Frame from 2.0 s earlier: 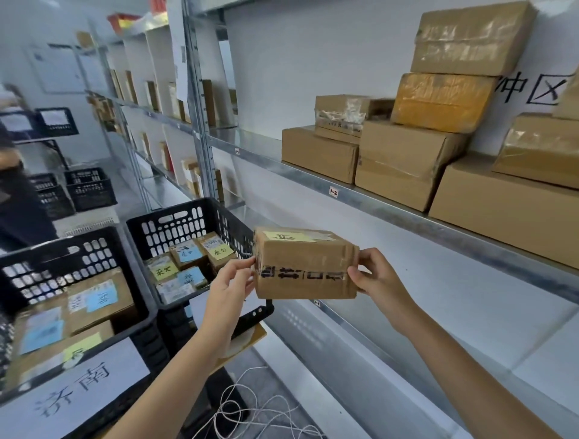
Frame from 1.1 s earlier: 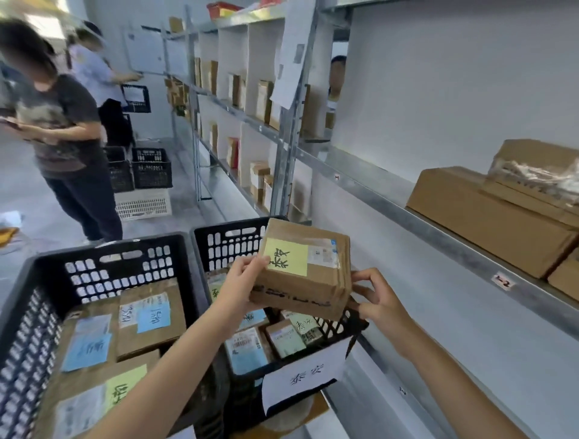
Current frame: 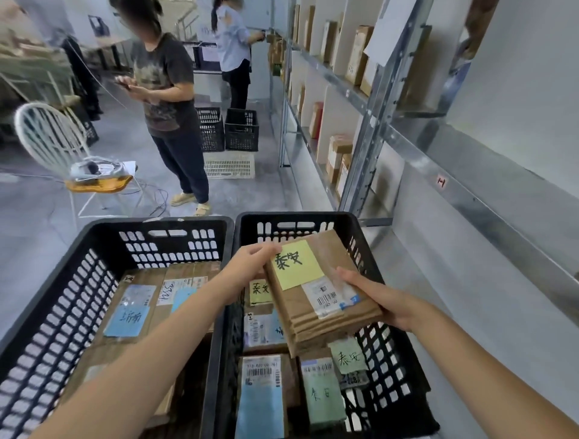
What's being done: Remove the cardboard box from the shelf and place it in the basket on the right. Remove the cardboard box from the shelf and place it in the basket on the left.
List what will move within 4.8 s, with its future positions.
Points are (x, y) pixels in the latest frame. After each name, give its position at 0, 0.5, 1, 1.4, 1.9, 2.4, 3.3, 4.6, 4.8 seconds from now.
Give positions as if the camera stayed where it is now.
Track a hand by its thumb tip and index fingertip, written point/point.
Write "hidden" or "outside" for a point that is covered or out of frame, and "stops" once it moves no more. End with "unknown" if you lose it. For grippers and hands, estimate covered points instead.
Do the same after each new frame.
cardboard box with yellow note: (321, 290) (325, 351) (323, 377) (320, 379) (307, 389) stops
left hand: (281, 245)/(289, 251) (281, 275)/(286, 276) (282, 290)/(287, 291) (287, 304)/(289, 298) (309, 337)/(311, 307) outside/(452, 388) unknown
right hand: (335, 272)/(330, 295) (337, 333)/(343, 359) (336, 396)/(349, 368) (327, 395)/(348, 323) (347, 353)/(363, 323) outside unknown

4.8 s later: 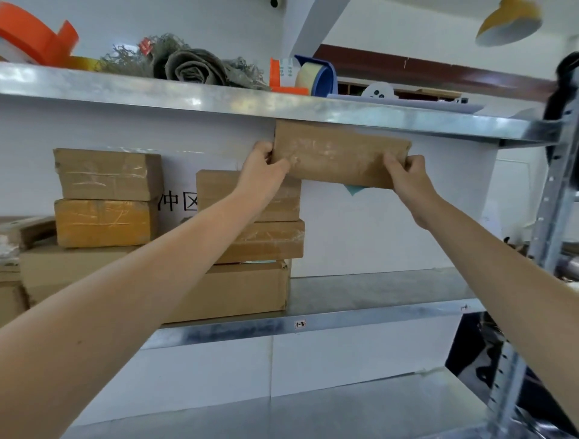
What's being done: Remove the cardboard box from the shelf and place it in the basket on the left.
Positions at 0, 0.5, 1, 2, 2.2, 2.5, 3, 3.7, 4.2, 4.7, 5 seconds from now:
cardboard box with blue logo and blue note: (340, 157) (368, 193) (205, 369) hidden hidden hidden hidden hidden hidden hidden hidden
left hand: (290, 160)/(285, 153) (280, 207)/(280, 207) (68, 385)/(75, 410) unknown
right hand: (390, 154)/(397, 162) (455, 165)/(447, 185) (290, 308)/(303, 309) outside outside unknown

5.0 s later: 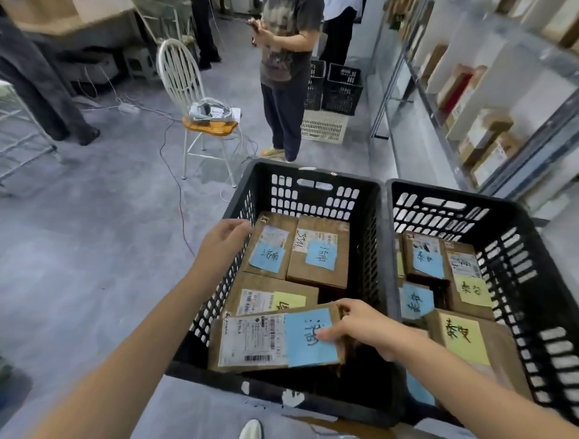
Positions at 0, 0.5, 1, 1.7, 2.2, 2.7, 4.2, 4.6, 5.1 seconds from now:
cardboard box with blue logo and blue note: (278, 339) (277, 350) (258, 351) (273, 355) stops
left hand: (252, 223)/(252, 224) (277, 226)/(281, 225) (285, 231)/(288, 228) (313, 253)/(320, 242) (398, 266)/(403, 229) unknown
right hand: (317, 341)/(322, 318) (333, 357)/(321, 345) (284, 345)/(289, 345) (330, 272)/(332, 272) (447, 288)/(461, 257) unknown

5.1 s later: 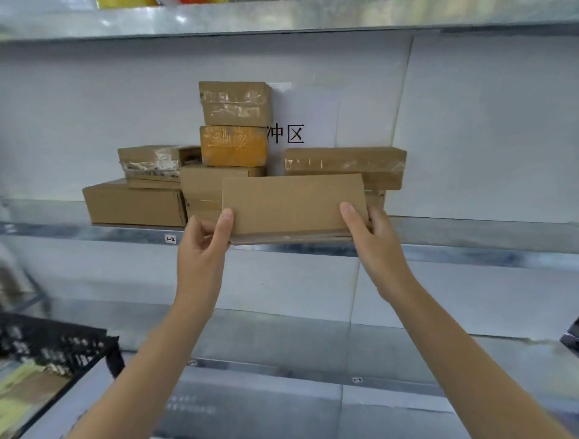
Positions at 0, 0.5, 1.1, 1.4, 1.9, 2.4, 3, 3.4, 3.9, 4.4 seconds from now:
printed cardboard box with green note: (295, 208) (237, 292) (189, 331) (174, 348) (174, 351) (145, 371) (41, 389) outside outside outside
left hand: (229, 210)/(223, 236) (172, 297)/(185, 296) (128, 338)/(144, 345) (118, 356)/(127, 340) (125, 380)/(130, 360) (96, 375)/(89, 393) outside outside outside unknown
right hand: (344, 203)/(342, 207) (297, 273)/(302, 273) (258, 315)/(267, 286) (241, 336)/(248, 300) (253, 308)/(259, 315) (229, 333)/(245, 335) (132, 342)/(136, 356) outside outside outside

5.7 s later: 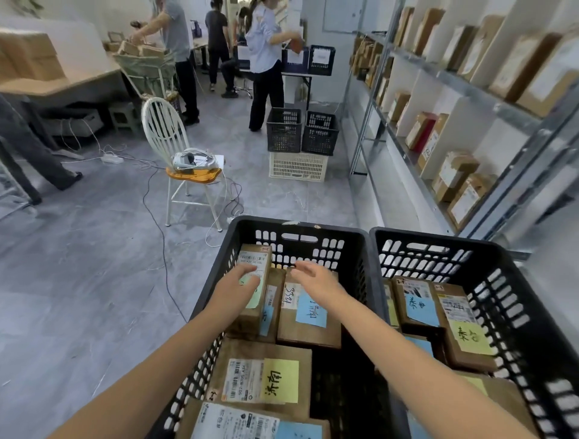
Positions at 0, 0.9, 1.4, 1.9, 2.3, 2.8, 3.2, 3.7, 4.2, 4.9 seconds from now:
left hand: (256, 275)/(258, 265) (454, 360)/(443, 311) outside unknown
right hand: (292, 269)/(294, 259) (542, 398)/(535, 349) unknown

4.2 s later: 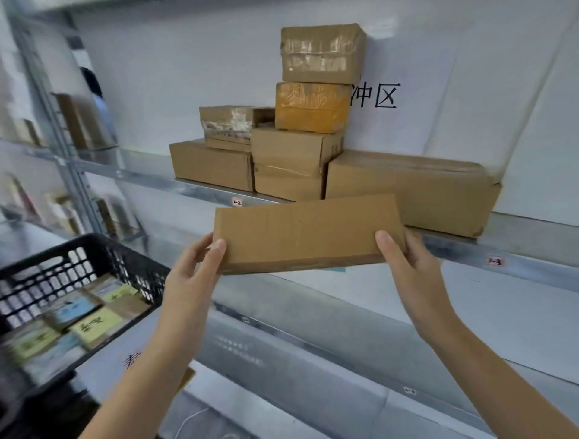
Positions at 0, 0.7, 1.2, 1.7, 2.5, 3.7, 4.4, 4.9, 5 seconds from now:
long taped cardboard box with blue note: (308, 234) (158, 303) (92, 302) outside outside outside outside outside outside
left hand: (220, 240)/(224, 233) (85, 350)/(75, 323) outside outside outside outside outside outside outside
right hand: (381, 232)/(379, 219) (237, 273)/(234, 275) (187, 286)/(192, 284) (94, 284)/(98, 260) (25, 297)/(40, 288) outside outside outside outside

